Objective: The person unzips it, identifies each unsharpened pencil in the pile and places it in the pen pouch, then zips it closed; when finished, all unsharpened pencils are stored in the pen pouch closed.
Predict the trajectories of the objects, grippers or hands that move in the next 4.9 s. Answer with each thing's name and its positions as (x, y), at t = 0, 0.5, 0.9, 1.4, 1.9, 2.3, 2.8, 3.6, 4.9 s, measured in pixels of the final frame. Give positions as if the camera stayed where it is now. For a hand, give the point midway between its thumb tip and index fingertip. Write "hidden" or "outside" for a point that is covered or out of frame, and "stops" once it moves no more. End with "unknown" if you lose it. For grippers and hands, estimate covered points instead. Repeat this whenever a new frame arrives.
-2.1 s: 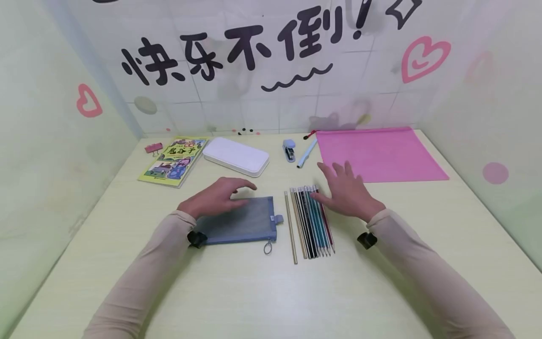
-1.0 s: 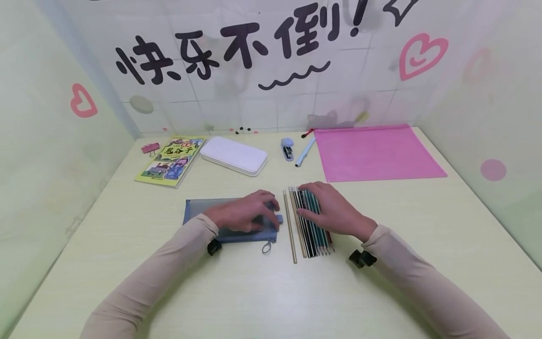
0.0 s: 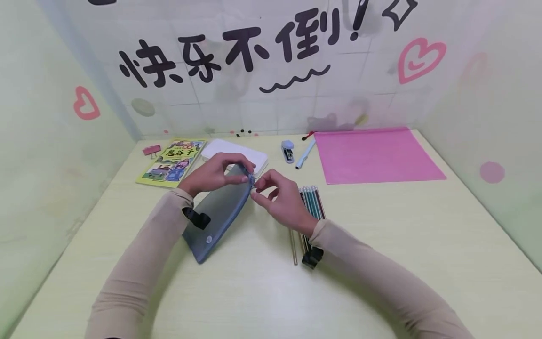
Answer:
blue-gray mesh zipper pen pouch: (220, 216) (225, 218) (229, 221) (236, 218) (243, 209) (240, 203) (235, 196) (231, 199) (236, 208)
left hand: (251, 177) (249, 164) (252, 163) (247, 158) (238, 148) (230, 142) (223, 139) (220, 138) (238, 148)
right hand: (256, 192) (248, 184) (249, 180) (249, 169) (249, 176) (249, 186) (252, 211) (253, 240) (246, 203)

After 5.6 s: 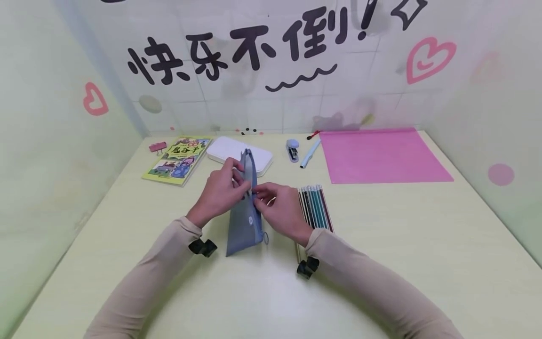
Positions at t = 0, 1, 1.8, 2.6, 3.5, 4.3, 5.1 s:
gold unsharpened pencil: (298, 251) (298, 251) (298, 229) (296, 222) (266, 203) hidden hidden
gold unsharpened pencil: (306, 235) (306, 235) (306, 235) (306, 235) (306, 235) (306, 235) (305, 224)
left hand: (247, 176) (237, 184) (241, 188) (242, 188) (247, 187) stops
right hand: (253, 195) (267, 208) (288, 220) (284, 213) (261, 182) (249, 195) (299, 209)

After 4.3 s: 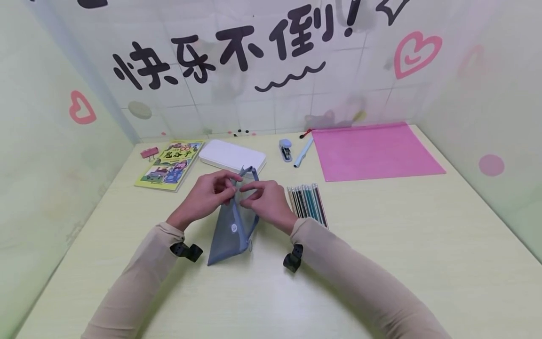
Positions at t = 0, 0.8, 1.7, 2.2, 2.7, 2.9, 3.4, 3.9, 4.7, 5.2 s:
gold unsharpened pencil: (292, 203) (298, 224) (286, 229) (283, 220) (257, 203) (252, 196) (245, 200) hidden hidden hidden
black striped unsharpened pencil: (296, 204) (296, 204) (296, 204) (296, 204) (296, 204) (296, 204) (296, 204) (296, 204) (293, 231) (294, 230)
right hand: (241, 197) (293, 209) (282, 220) (278, 212) (257, 186) (250, 187) (242, 201) (282, 213) (292, 222) (288, 220)

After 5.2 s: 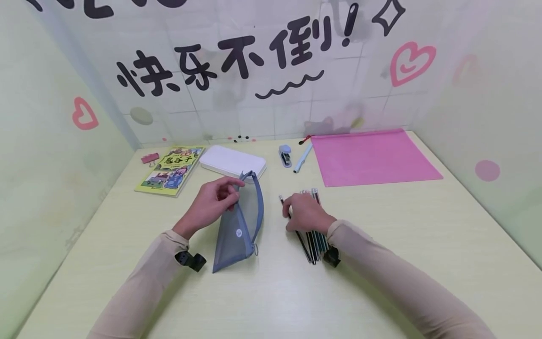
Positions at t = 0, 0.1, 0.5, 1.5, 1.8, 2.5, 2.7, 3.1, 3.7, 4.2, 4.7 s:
black striped unsharpened pencil: (296, 231) (293, 228) (272, 202) (247, 202) hidden hidden hidden hidden hidden hidden hidden
black striped unsharpened pencil: (311, 242) (311, 242) (311, 242) (311, 242) (311, 242) (308, 232) (303, 231) (299, 230) (279, 203) (257, 200) hidden
right hand: (288, 224) (285, 221) (268, 192) (245, 204) (254, 200) (303, 224) (298, 226) (292, 224) (277, 192) (254, 190) (247, 201)

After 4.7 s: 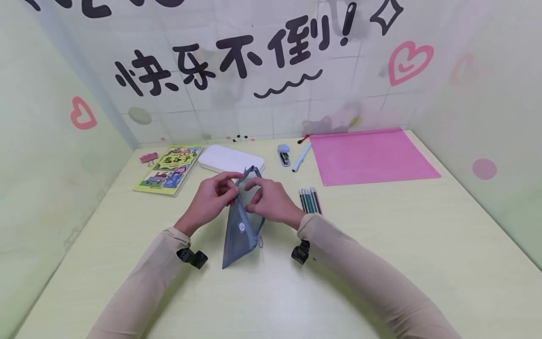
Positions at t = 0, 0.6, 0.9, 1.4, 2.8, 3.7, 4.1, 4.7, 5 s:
black striped unsharpened pencil: (302, 202) (302, 202) (310, 228) (307, 228) (270, 185) hidden hidden hidden hidden
right hand: (245, 200) (280, 202) (304, 210) (302, 215) (268, 177) (250, 203) (268, 193) (265, 232) (256, 246)

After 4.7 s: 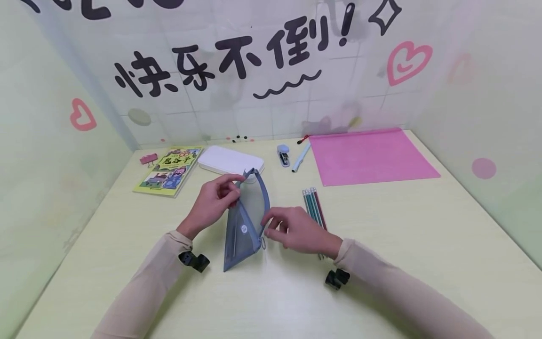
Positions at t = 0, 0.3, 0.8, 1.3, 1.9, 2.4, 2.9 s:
blue-gray mesh zipper pen pouch: (245, 223) (244, 223) (240, 221) (239, 218) (238, 213) (224, 236) (229, 220)
left hand: (243, 185) (241, 185) (237, 186) (233, 222) (232, 256) (204, 265) (184, 247)
right hand: (264, 232) (256, 246) (255, 244) (245, 238) (238, 242) (250, 213) (280, 197)

